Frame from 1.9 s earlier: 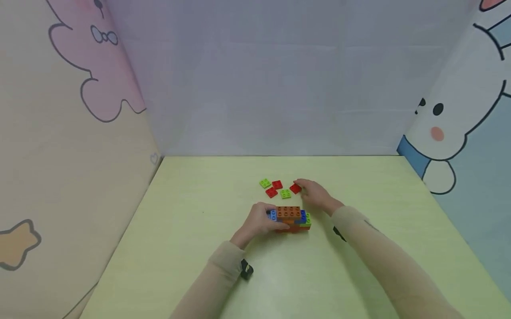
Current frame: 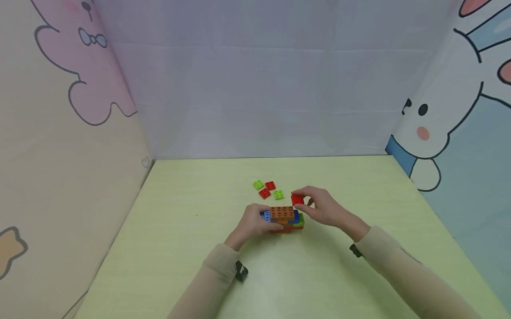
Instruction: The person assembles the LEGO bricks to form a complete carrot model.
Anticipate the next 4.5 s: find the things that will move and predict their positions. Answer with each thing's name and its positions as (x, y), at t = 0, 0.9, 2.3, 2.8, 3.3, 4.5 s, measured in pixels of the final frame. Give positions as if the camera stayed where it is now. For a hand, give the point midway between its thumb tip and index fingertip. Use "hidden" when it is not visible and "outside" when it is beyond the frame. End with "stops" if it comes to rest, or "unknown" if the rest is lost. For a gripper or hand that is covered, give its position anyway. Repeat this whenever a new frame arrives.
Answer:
small red square LEGO plate: (297, 199) (295, 208) stops
right hand: (292, 201) (289, 212) (287, 212) (286, 213) (286, 214) (283, 215)

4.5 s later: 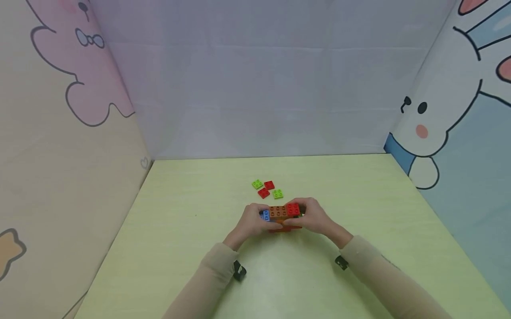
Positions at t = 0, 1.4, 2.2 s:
left hand: (279, 220) (263, 192) (266, 192)

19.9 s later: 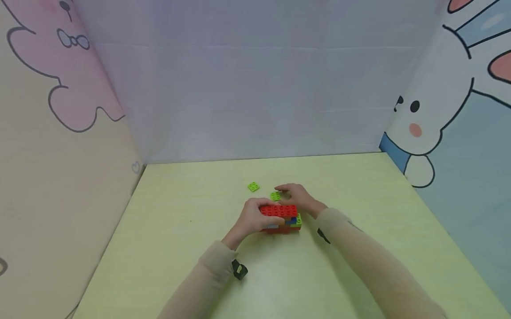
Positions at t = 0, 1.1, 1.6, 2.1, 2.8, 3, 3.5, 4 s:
small lime green square LEGO plate: (275, 196) (280, 197) (288, 193) (297, 197) (299, 215) (299, 215) (298, 215) (295, 215)
right hand: (275, 196) (276, 197) (284, 194) (293, 197) (292, 216) stops

